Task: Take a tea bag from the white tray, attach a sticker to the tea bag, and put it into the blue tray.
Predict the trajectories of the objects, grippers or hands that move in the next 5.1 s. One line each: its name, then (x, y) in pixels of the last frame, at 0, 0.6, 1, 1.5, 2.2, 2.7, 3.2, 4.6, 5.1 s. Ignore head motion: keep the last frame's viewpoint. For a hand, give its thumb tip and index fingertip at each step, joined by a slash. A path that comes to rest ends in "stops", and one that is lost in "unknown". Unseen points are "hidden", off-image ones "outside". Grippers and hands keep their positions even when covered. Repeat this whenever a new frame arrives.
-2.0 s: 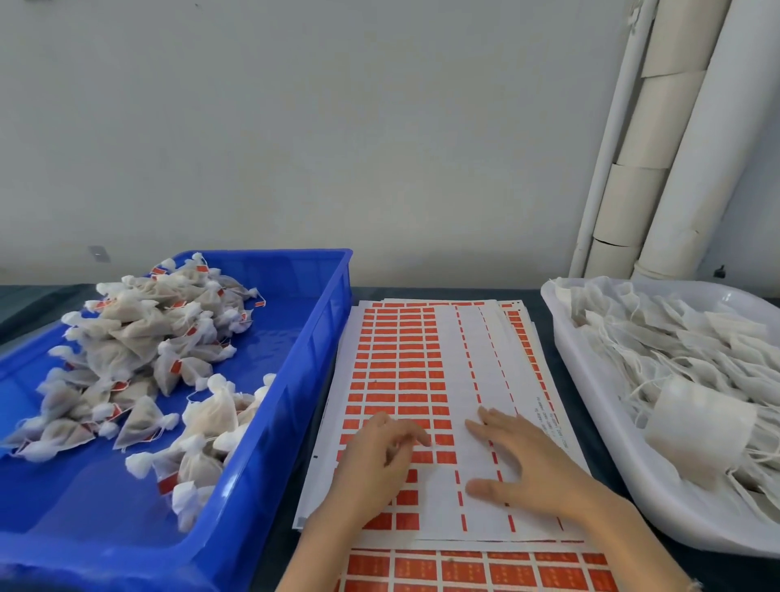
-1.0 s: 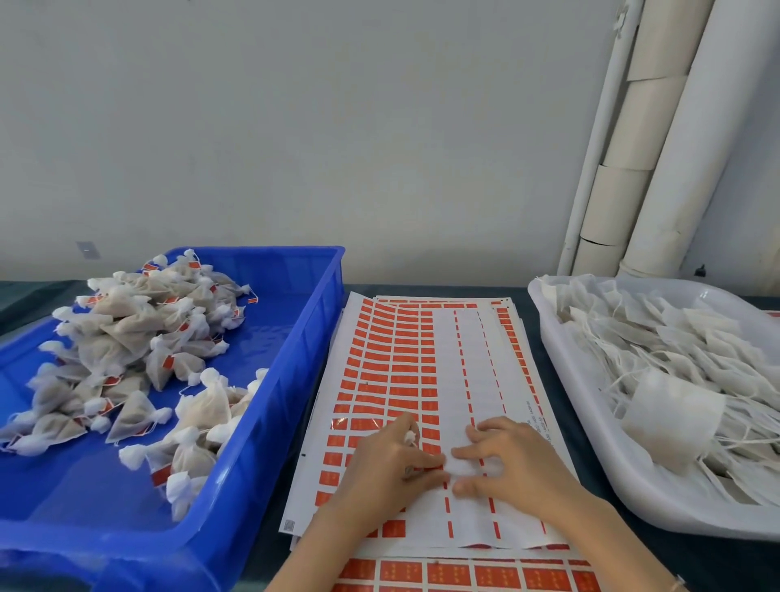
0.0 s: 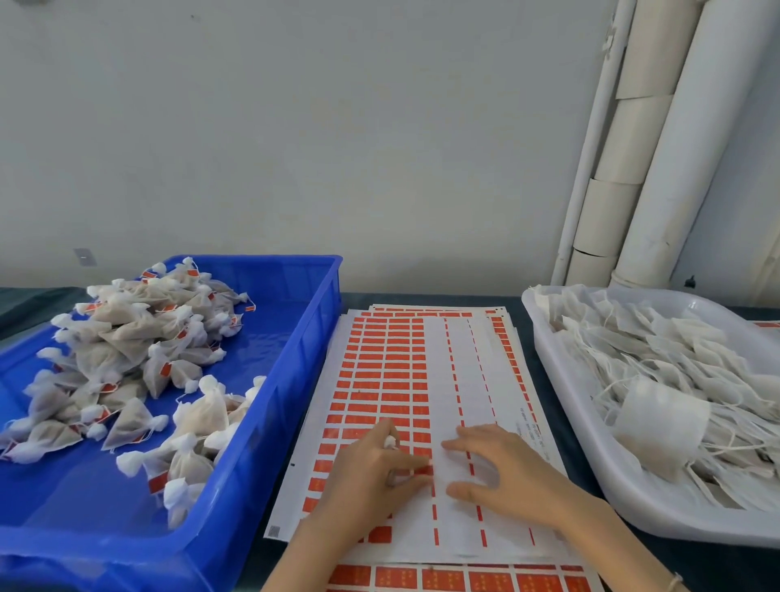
white tea bag: (391, 442) hidden hidden hidden (351, 436) (382, 467) (387, 467) (385, 460) (382, 453)
red sticker: (423, 470) (423, 466) (422, 463) (422, 460) (384, 432) (392, 430) (405, 441) (417, 444) (420, 434)
left hand: (435, 474)/(438, 443) (430, 485)/(424, 447) (437, 467)/(429, 448) (436, 461)/(434, 450) (383, 414)/(381, 414) (387, 417)/(408, 406) (392, 421)/(403, 407) (417, 447)/(418, 453) (412, 436)/(417, 441)
right hand: (441, 485)/(436, 438) (433, 497)/(426, 449) (431, 493)/(426, 452) (432, 493)/(426, 450) (423, 470)/(424, 428) (430, 423)/(433, 403) (411, 421)/(392, 452) (422, 446)/(419, 437) (413, 437)/(411, 421)

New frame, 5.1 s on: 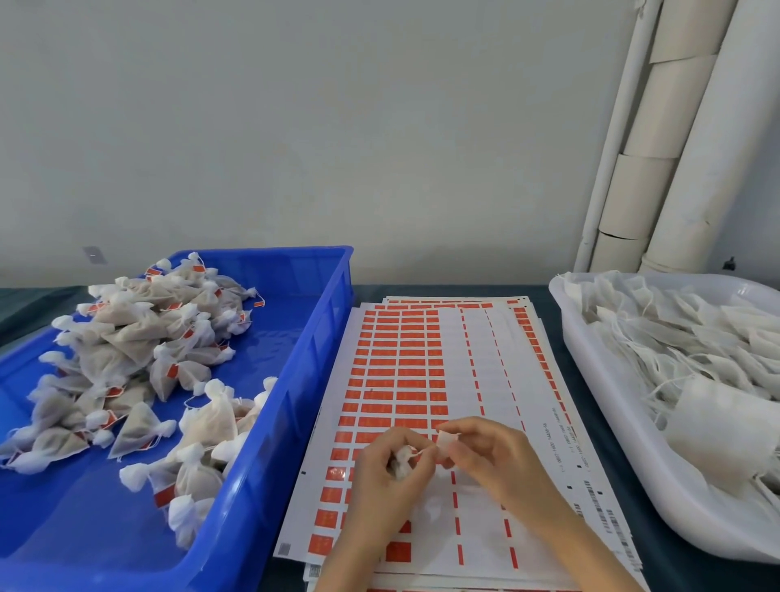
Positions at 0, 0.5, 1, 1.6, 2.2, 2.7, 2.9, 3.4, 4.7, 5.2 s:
white tea bag: (403, 463) (407, 479) (403, 477) (262, 321) (263, 379) stops
red sticker: (446, 443) (440, 450) (437, 451) (284, 311) hidden hidden hidden (278, 369) stops
white tea bag: (724, 432) (724, 432) (724, 432) (724, 432) (724, 432) (724, 432) (728, 447) (542, 393) (428, 442) (457, 433)
left hand: (436, 443)/(442, 450) (429, 442)/(439, 446) (441, 438)/(445, 434) (283, 312)/(285, 313) (277, 327)/(263, 319) (710, 383)/(727, 334) (718, 398)/(714, 381) (555, 367)/(548, 348) (429, 418)/(448, 419) (462, 449)/(471, 427)
right hand: (438, 446)/(435, 427) (446, 448)/(437, 447) (445, 453)/(429, 443) (279, 386)/(275, 351) (275, 370)/(277, 354) (737, 384)/(757, 342) (739, 407)/(732, 384) (565, 358)/(539, 350) (476, 429)/(471, 423) (451, 458)/(452, 458)

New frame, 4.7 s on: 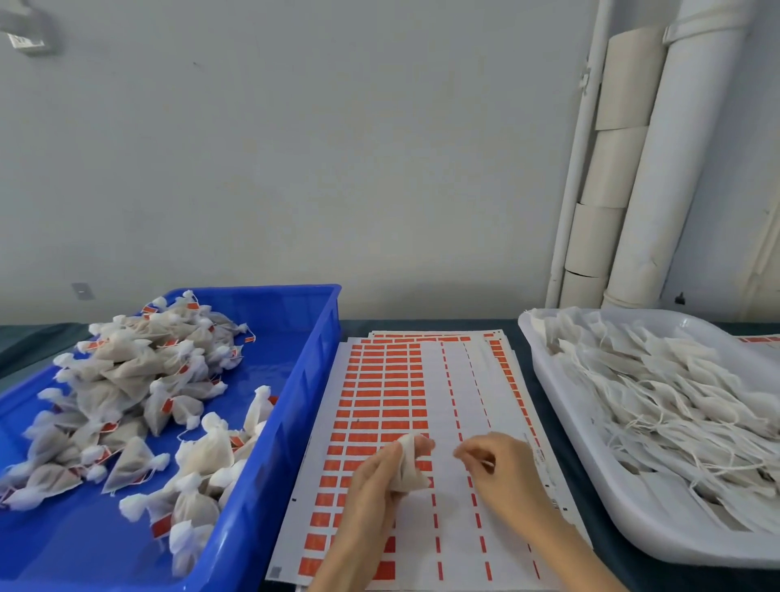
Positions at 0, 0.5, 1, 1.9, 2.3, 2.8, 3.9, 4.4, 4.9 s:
white tea bag: (409, 464) (436, 455) (419, 455) (419, 458) (420, 464) (417, 470) (417, 462) (413, 467) (390, 475)
left hand: (410, 442)/(428, 443) (441, 470)/(449, 451) (412, 433)/(424, 436) (414, 434)/(423, 438) (418, 442)/(429, 452) (424, 449)/(431, 450) (432, 448)/(432, 433) (444, 457)/(425, 442) (383, 434)/(394, 442)
right hand: (454, 453)/(450, 448) (430, 478)/(431, 478) (417, 441)/(419, 433) (427, 460)/(423, 439) (428, 467)/(425, 447) (424, 474)/(424, 446) (432, 452)/(432, 449) (463, 435)/(464, 432) (441, 442)/(436, 430)

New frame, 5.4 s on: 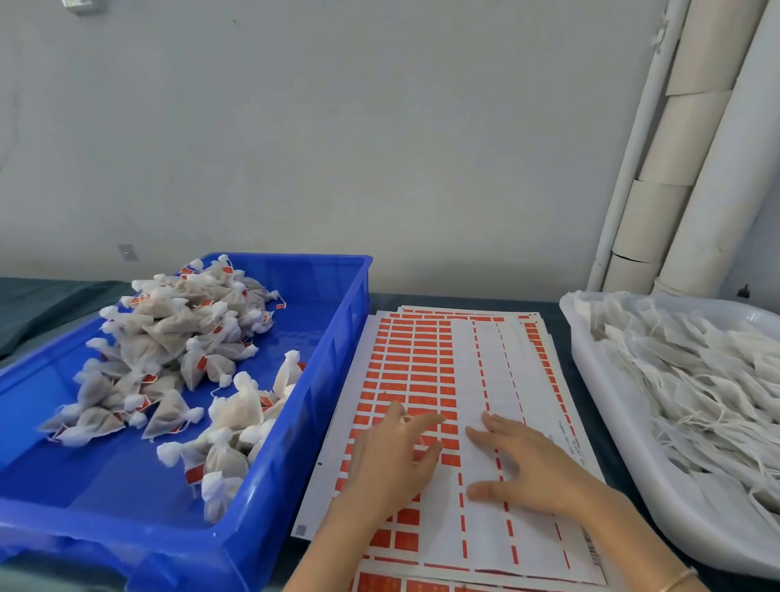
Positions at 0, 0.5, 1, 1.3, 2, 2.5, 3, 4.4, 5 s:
white tea bag: hidden hidden hidden hidden hidden hidden (400, 440) (406, 461) (405, 457)
red sticker: (451, 460) (451, 460) (451, 460) (451, 460) (451, 471) (433, 460) (427, 430) (452, 441) (447, 445)
left hand: (445, 433)/(442, 397) (463, 486)/(452, 442) (455, 472)/(454, 447) (459, 472)/(462, 448) (464, 462)/(461, 449) (440, 439)/(437, 440) (426, 426)/(424, 432) (448, 447)/(449, 444) (439, 439)/(441, 445)
right hand: (460, 486)/(464, 420) (465, 486)/(464, 435) (465, 478)/(463, 438) (465, 473)/(462, 444) (464, 473)/(463, 444) (463, 472)/(461, 442) (423, 440)/(425, 412) (447, 427)/(449, 433) (436, 433)/(439, 438)

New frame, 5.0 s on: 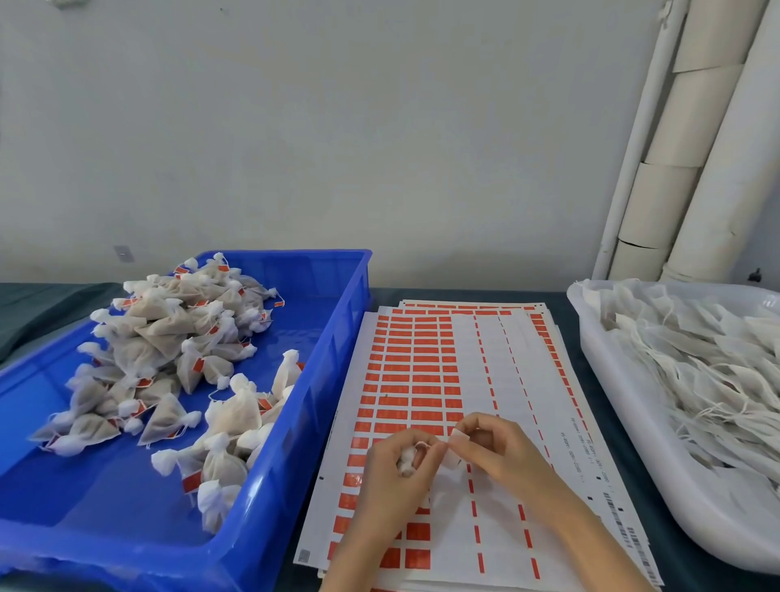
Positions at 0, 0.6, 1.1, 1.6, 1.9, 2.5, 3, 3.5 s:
white tea bag: (411, 459) (405, 458) (404, 457) (404, 458) (403, 469) (412, 459) (413, 462) (279, 443)
red sticker: (455, 446) (447, 440) (445, 438) (445, 443) (440, 449) (443, 445) (441, 432) hidden
left hand: (446, 439)/(449, 445) (440, 434)/(444, 438) (436, 434)/(449, 443) (436, 435)/(445, 440) (427, 431)/(435, 440) (442, 438)/(441, 444) (417, 442)/(419, 423) (306, 441)/(292, 389)
right hand: (443, 433)/(446, 438) (445, 436)/(443, 428) (444, 435)/(442, 429) (448, 442)/(445, 430) (446, 451)/(433, 433) (440, 444)/(442, 441) (446, 435)/(438, 428) (273, 422)/(266, 408)

